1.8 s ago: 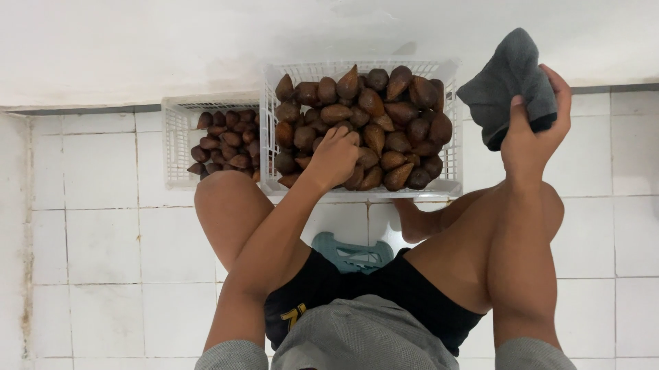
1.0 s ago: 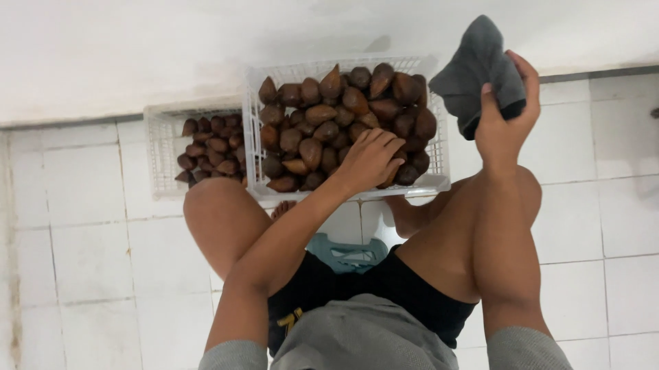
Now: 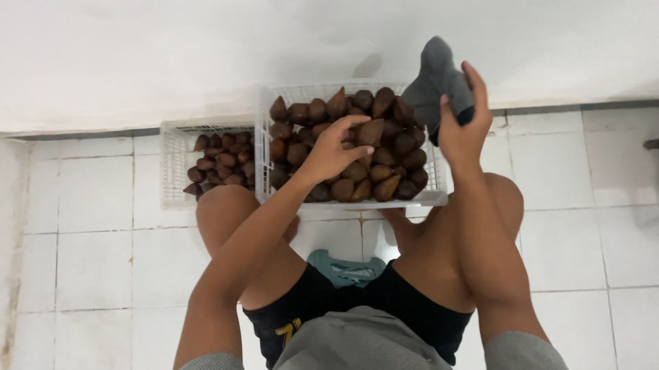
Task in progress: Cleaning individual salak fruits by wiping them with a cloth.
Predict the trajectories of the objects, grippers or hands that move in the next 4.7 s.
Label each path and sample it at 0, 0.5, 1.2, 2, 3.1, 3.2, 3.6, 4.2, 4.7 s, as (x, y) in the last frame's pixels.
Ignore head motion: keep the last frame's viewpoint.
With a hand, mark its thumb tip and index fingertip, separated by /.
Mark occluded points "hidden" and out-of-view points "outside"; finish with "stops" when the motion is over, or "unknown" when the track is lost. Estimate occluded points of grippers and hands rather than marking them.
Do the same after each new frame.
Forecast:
gray cloth: (437, 87) (335, 123) (345, 137) (350, 126) (372, 114) (341, 139) (368, 131) (362, 144) (356, 136)
brown salak fruit: (370, 133) (332, 146) (334, 154) (346, 148) (345, 136) (332, 152) (339, 139) (349, 148) (343, 153)
left hand: (371, 147)/(371, 119) (351, 153)/(340, 135) (356, 154)/(350, 127) (359, 158)/(355, 137) (347, 144)/(343, 119) (353, 157)/(347, 126) (348, 148)/(335, 125) (350, 156)/(353, 142) (350, 160)/(343, 150)
right hand: (450, 96)/(465, 66) (344, 132)/(333, 111) (349, 160)/(350, 127) (356, 132)/(349, 114) (379, 135)/(378, 101) (341, 158)/(342, 128) (378, 110)/(376, 111) (366, 121)/(364, 122) (361, 141)/(353, 118)

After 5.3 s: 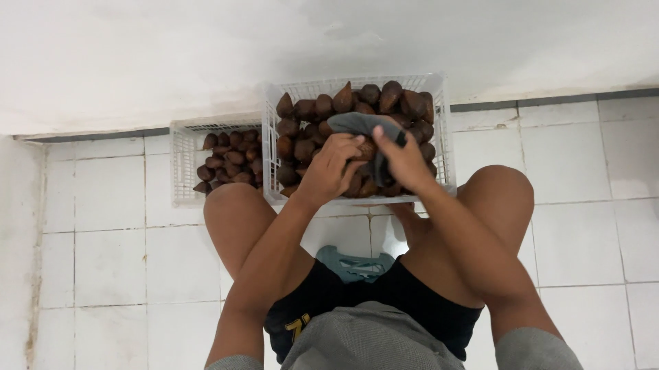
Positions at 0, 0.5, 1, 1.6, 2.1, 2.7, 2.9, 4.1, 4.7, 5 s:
gray cloth: (370, 136) (362, 122) (378, 114) (380, 124) (379, 123) (376, 131) (352, 123) (376, 148) (371, 125) (373, 147)
brown salak fruit: (362, 150) (347, 141) (345, 130) (343, 128) (352, 132) (357, 134) (343, 144) (359, 148) (355, 145) (357, 140)
left hand: (365, 157)/(363, 152) (360, 148)/(343, 134) (351, 137)/(336, 120) (349, 135)/(330, 129) (353, 138)/(340, 122) (359, 142)/(354, 121) (357, 144)/(354, 125) (361, 158)/(359, 145) (353, 157)/(349, 129) (355, 153)/(349, 134)
right hand: (368, 125)/(377, 123) (365, 151)/(368, 112) (382, 125)/(384, 98) (400, 102)/(392, 110) (402, 114)/(398, 117) (374, 111)/(383, 119) (356, 152)/(351, 121) (370, 118)/(377, 123) (384, 128)/(374, 108) (386, 119)/(381, 128)

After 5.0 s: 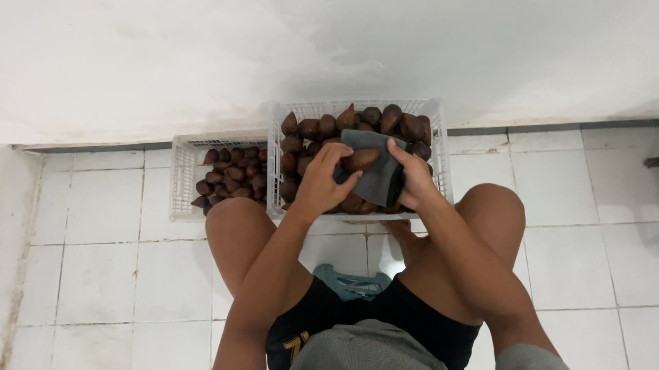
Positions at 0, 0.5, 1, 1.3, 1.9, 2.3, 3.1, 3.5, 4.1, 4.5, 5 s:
gray cloth: (375, 166) (347, 147) (380, 161) (407, 137) (383, 173) (391, 142) (392, 188) (374, 155) (388, 174) (395, 181) (360, 149)
brown salak fruit: (360, 159) (331, 160) (367, 165) (328, 137) (368, 176) (342, 147) (380, 183) (363, 170) (369, 168) (380, 171) (344, 168)
left hand: (358, 171)/(353, 153) (350, 163)/(345, 153) (360, 175)/(360, 162) (331, 143)/(321, 143) (367, 184)/(370, 170) (343, 151)/(332, 148) (384, 192)/(392, 172) (370, 175)/(359, 158) (372, 177)/(371, 157) (378, 181)/(373, 160) (356, 162)/(352, 153)
right hand: (388, 140)/(383, 149) (341, 175)/(341, 143) (375, 121)/(396, 138) (429, 143)/(428, 115) (374, 145)/(369, 154) (399, 162)/(401, 126) (382, 152)/(377, 167) (372, 157)/(371, 142) (378, 142)/(372, 140) (385, 139)/(397, 150) (355, 171)/(356, 141)

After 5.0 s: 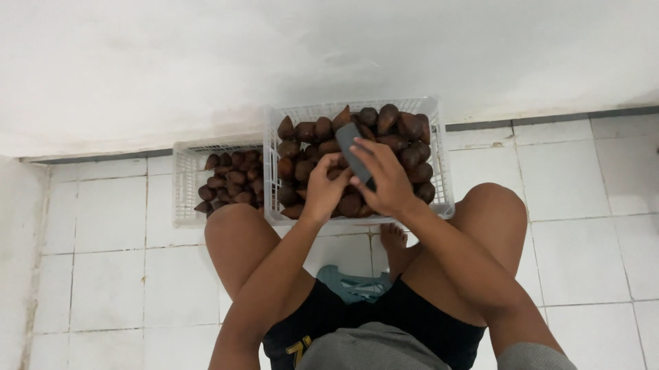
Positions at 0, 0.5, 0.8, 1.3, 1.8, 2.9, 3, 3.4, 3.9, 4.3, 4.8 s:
gray cloth: (353, 152) (373, 156) (385, 178) (343, 147) (379, 154) (377, 159) (384, 155) (378, 176) (375, 153) (353, 149) (377, 149)
brown salak fruit: (340, 171) (360, 174) (373, 177) (330, 167) (369, 175) (353, 157) (351, 151) (359, 169) (330, 152) (343, 170) (326, 142)
left hand: (351, 165)/(348, 155) (370, 182)/(366, 165) (375, 188)/(379, 168) (344, 162)/(338, 151) (378, 184)/(377, 167) (355, 167)/(347, 147) (350, 161)/(339, 144) (359, 175)/(353, 156) (330, 156)/(320, 143) (355, 173)/(345, 157) (314, 147)/(312, 137)
right hand: (349, 175)/(349, 144) (366, 147)/(353, 149) (377, 136)/(387, 150) (350, 176)/(341, 150) (374, 146)/(367, 150) (376, 126)/(374, 134) (395, 119)/(399, 132) (369, 148)/(365, 156) (394, 129)/(382, 133) (362, 166)/(355, 149) (394, 127)/(386, 127)

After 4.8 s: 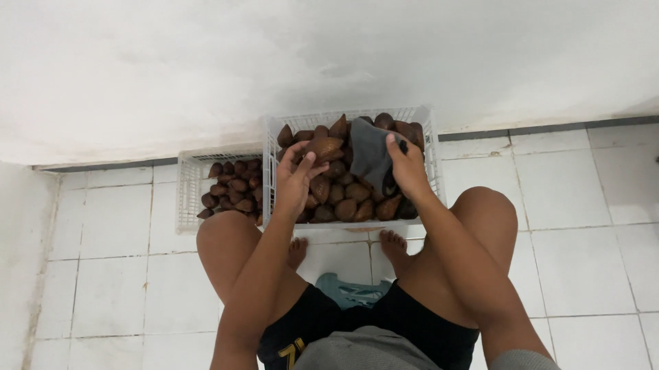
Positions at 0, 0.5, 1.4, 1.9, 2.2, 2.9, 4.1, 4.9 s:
gray cloth: (373, 154) (370, 171) (366, 163) (337, 161) (329, 158) (280, 170) (326, 180) (326, 180)
brown salak fruit: (323, 147) (351, 167) (315, 162) (290, 165) (281, 173) (274, 177) (217, 185) (285, 208)
left hand: (311, 152)/(310, 143) (351, 178)/(347, 155) (318, 172)/(311, 147) (279, 173)/(282, 153) (279, 178)/(271, 160) (279, 179)/(271, 162) (199, 177)/(202, 179) (132, 194)/(131, 190)
right hand: (387, 132)/(381, 133) (388, 141)/(381, 154) (393, 137)/(383, 147) (359, 129)/(352, 140) (335, 139)/(352, 145) (281, 170)/(275, 149) (209, 196)/(200, 171) (260, 206)/(269, 203)

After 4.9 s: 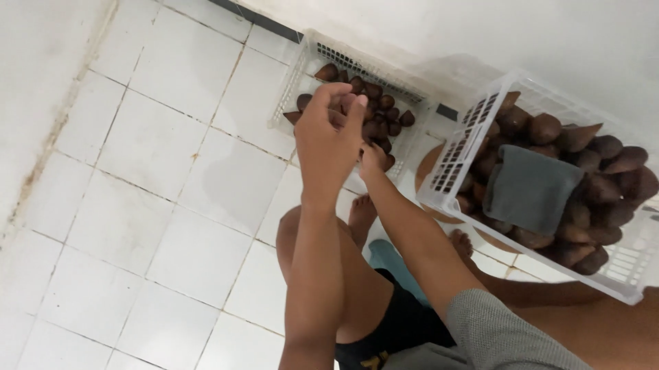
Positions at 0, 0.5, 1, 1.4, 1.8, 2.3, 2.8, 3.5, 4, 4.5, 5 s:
gray cloth: (531, 189) (531, 189) (531, 189) (532, 203) (628, 229) outside outside outside outside (643, 221) (612, 206)
brown salak fruit: (382, 158) (378, 155) (418, 173) hidden hidden hidden hidden hidden hidden hidden hidden
reddish-brown salak fruit: hidden hidden hidden hidden hidden (585, 175) (585, 175) (566, 163) (595, 196) (576, 206) (590, 197)
left hand: (362, 102)/(353, 91) (374, 89)/(358, 78) (405, 92)/(429, 94) (503, 141)/(506, 128) (621, 224)/(623, 187) (598, 179)/(576, 191) (596, 223)/(579, 221) (548, 171)/(575, 167) (592, 211)/(598, 178) (607, 218)/(604, 199) (599, 202)/(609, 176)
right hand: (359, 142)/(364, 142) (343, 141)/(345, 135) (436, 230)/(435, 226) (553, 191)/(564, 159) outside outside outside outside outside (618, 248)/outside outside/(623, 190)

